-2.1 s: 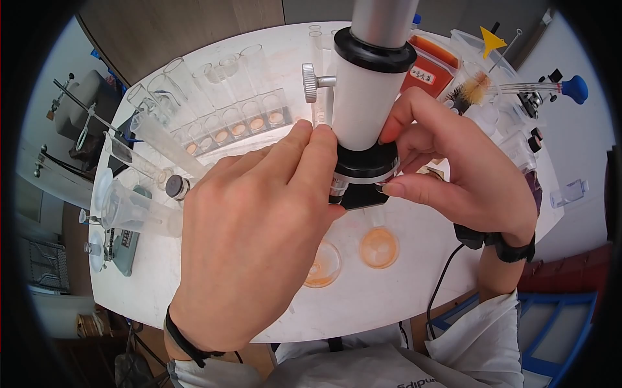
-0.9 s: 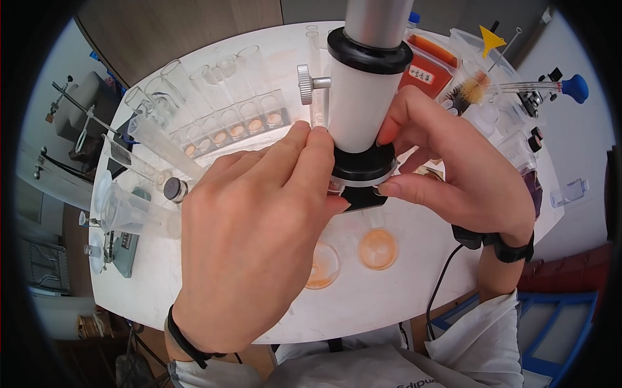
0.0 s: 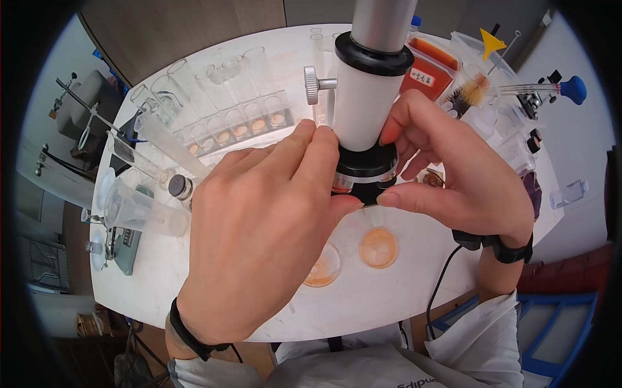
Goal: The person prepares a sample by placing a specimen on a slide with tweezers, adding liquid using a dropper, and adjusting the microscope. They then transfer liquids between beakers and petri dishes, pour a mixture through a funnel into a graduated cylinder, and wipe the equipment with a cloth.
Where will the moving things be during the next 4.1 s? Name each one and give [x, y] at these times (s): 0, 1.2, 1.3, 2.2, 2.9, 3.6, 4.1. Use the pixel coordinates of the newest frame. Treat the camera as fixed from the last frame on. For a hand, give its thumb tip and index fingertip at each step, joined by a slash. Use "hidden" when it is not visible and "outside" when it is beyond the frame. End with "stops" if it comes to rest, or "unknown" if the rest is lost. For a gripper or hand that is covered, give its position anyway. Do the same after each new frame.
left hand: [339, 212]/[333, 138] [301, 209]/[324, 128] [280, 208]/[310, 123] [227, 227]/[223, 135] [214, 219]/[205, 147] [201, 218]/[179, 178] [197, 216]/[174, 191]
right hand: [381, 207]/[388, 144] [421, 175]/[415, 118] [427, 188]/[423, 147] [384, 218]/[389, 181] [356, 265]/[348, 255] [356, 260]/[339, 246] [358, 263]/[345, 251]

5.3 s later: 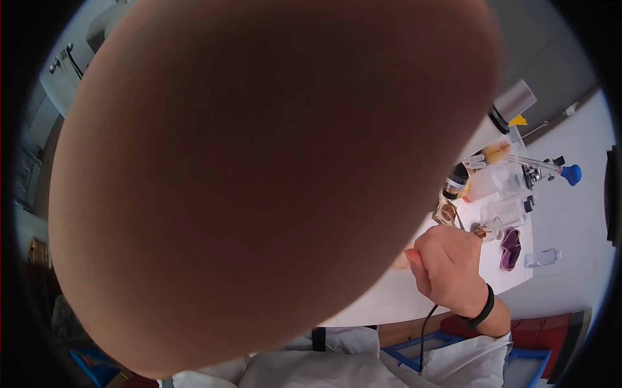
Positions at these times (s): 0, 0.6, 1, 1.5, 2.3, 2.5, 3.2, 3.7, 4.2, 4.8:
glass test tube: hidden hidden hidden hidden [445, 104] [467, 102] [454, 223] [160, 102] [168, 250] [211, 257]
clear plastic funnel: [177, 121] [177, 121] [177, 121] [177, 121] [177, 121] [177, 121] [177, 121] [177, 121] [177, 121] [170, 109]
glass microscope slide: hidden [360, 247] [371, 248] [382, 253] [382, 253] [382, 253] hidden hidden hidden hidden
left hand: [347, 148]/[318, 140] [283, 26]/[268, 23] outside/[236, 18] [256, 3]/[238, 24] [274, 35]/[262, 36] [272, 36]/[260, 37] [434, 266]/[457, 186] [222, 71]/[162, 58] [175, 253]/[174, 212] [227, 277]/[208, 261]
right hand: [401, 254]/[420, 255] [378, 246]/[403, 249] [409, 247]/[432, 248] [539, 128]/[536, 144] [447, 107]/[449, 110] [474, 100]/[472, 105] [477, 255]/[502, 215] [416, 187]/[411, 182] [299, 162]/[316, 146] [159, 137]/[183, 86]

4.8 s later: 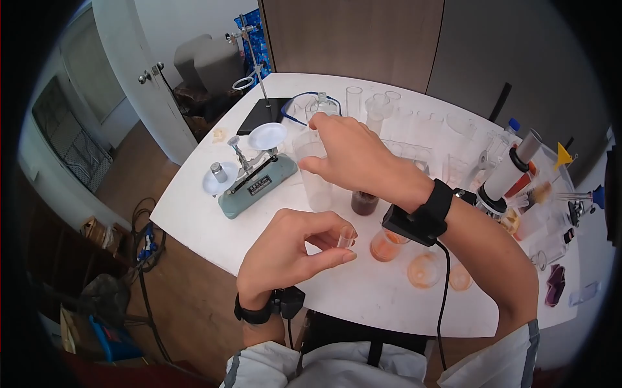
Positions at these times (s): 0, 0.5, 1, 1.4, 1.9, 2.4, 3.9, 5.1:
glass test tube: [342, 244] [350, 229] [356, 232] [349, 232] [350, 229] [374, 239] [389, 251] [391, 251]
clear plastic funnel: [311, 148] [410, 130] [380, 185] [367, 191] [371, 190] [400, 205] [426, 225] [430, 226]
small glass beaker: [388, 243] [388, 243] [388, 243] [388, 243] [416, 224] [464, 206] [461, 199] [460, 201]
left hand: [350, 258]/[338, 247] [358, 241]/[347, 229] [368, 238]/[355, 224] [357, 247]/[351, 222] [359, 246]/[354, 223] [381, 256]/[375, 233] [395, 264]/[393, 243] [395, 265]/[395, 245]
right hand: [306, 165]/[319, 134] [420, 156]/[418, 66] [389, 252]/[394, 141] [390, 259]/[407, 219] [415, 236]/[421, 204] [462, 222]/[458, 153] [463, 237]/[441, 163] [468, 239]/[442, 171]

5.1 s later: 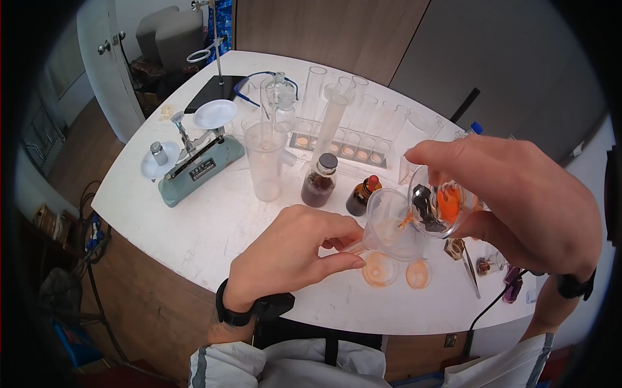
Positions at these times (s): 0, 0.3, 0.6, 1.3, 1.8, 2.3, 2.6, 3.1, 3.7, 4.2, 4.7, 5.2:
glass test tube: [350, 251] [349, 250] [348, 251] [350, 252] [349, 253] [349, 252] [346, 252] [298, 251] [317, 249] [327, 253] [352, 260] [338, 250]
clear plastic funnel: [395, 225] [396, 225] [396, 225] [398, 227] [397, 227] [396, 227] [391, 226] [318, 193] [325, 197] [338, 203] [386, 200] [362, 200]
small glass beaker: [438, 202] [432, 205] [429, 209] [428, 213] [420, 218] [419, 218] [431, 203] [403, 200] [342, 232] stops
left hand: [355, 267]/[355, 245] [355, 266]/[356, 244] [354, 266]/[354, 243] [356, 268]/[356, 247] [356, 267]/[355, 248] [357, 266]/[354, 247] [347, 265]/[350, 244] [310, 258]/[303, 236] [331, 255]/[324, 231] [341, 260]/[333, 237] [364, 264]/[363, 245] [347, 257]/[346, 238]
right hand: [449, 246]/[422, 167] [449, 247]/[416, 172] [467, 235]/[412, 177] [470, 235]/[420, 188] [435, 233]/[394, 182] [433, 238]/[394, 182] [442, 237]/[417, 158] [400, 220]/[413, 159] [356, 238]/[364, 202] [370, 254]/[387, 195] [412, 256]/[424, 133] [369, 228]/[386, 163]

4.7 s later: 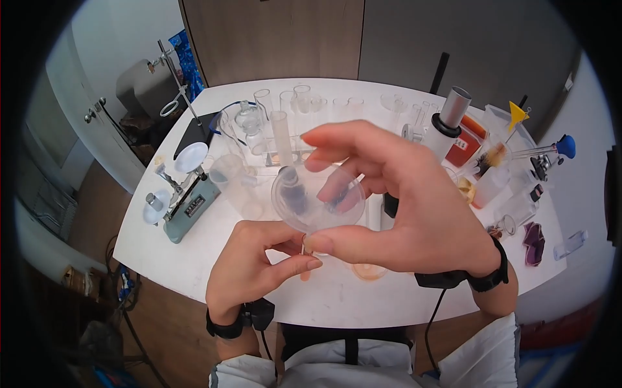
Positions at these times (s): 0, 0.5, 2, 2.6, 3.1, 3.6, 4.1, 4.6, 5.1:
glass test tube: [306, 260] [292, 253] [513, 134] [461, 133] [449, 142] [445, 144] [442, 152] stops
clear plastic funnel: [317, 199] [321, 202] [313, 219] stops
left hand: [319, 262]/[316, 244] [301, 258]/[298, 241] [394, 220]/[379, 195] [383, 187]/[373, 163] [345, 233]/[365, 179] [333, 236]/[355, 180] [335, 233]/[354, 176] [330, 230]/[350, 172] [329, 230]/[347, 173]
right hand: [324, 250]/[312, 129] [318, 228]/[323, 163] [509, 136]/[502, 140] [460, 136]/[460, 135] [449, 147]/[453, 144] [446, 147]/[451, 146] [442, 157]/[447, 152] [458, 184]/[466, 163] [452, 192]/[453, 176]

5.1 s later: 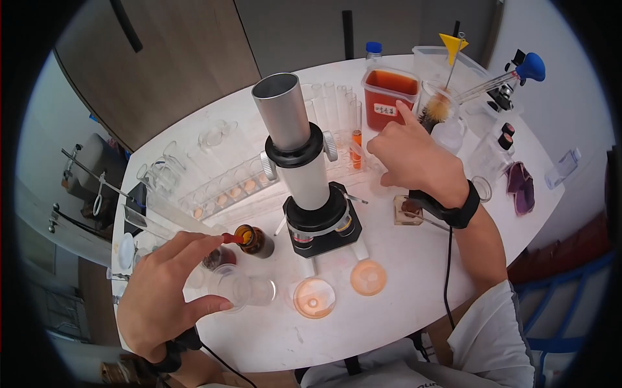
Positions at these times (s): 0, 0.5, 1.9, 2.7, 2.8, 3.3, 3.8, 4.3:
small plastic beaker with droppers: [377, 170] [383, 148] stops
resin block with brown specimen: [408, 210] [408, 210] [408, 210] [406, 224] [405, 232] stops
resin block with yellow specimen: [408, 173] [408, 173] [408, 173] [408, 173] [408, 173] [406, 171] [395, 188] [390, 193]
left hand: [229, 309]/[220, 244] [230, 310]/[221, 245] [224, 314]/[209, 247] [225, 318]/[211, 253] [225, 317]/[211, 252] [225, 318]/[211, 254] [224, 319]/[208, 254] [223, 327]/[193, 248]
right hand: [390, 181]/[384, 159] [399, 159]/[378, 137] [424, 217]/[423, 185] [412, 240]/[411, 218] [411, 249]/[411, 225] [407, 184]/[409, 158] [402, 200]/[397, 172] [442, 192]/[446, 166]

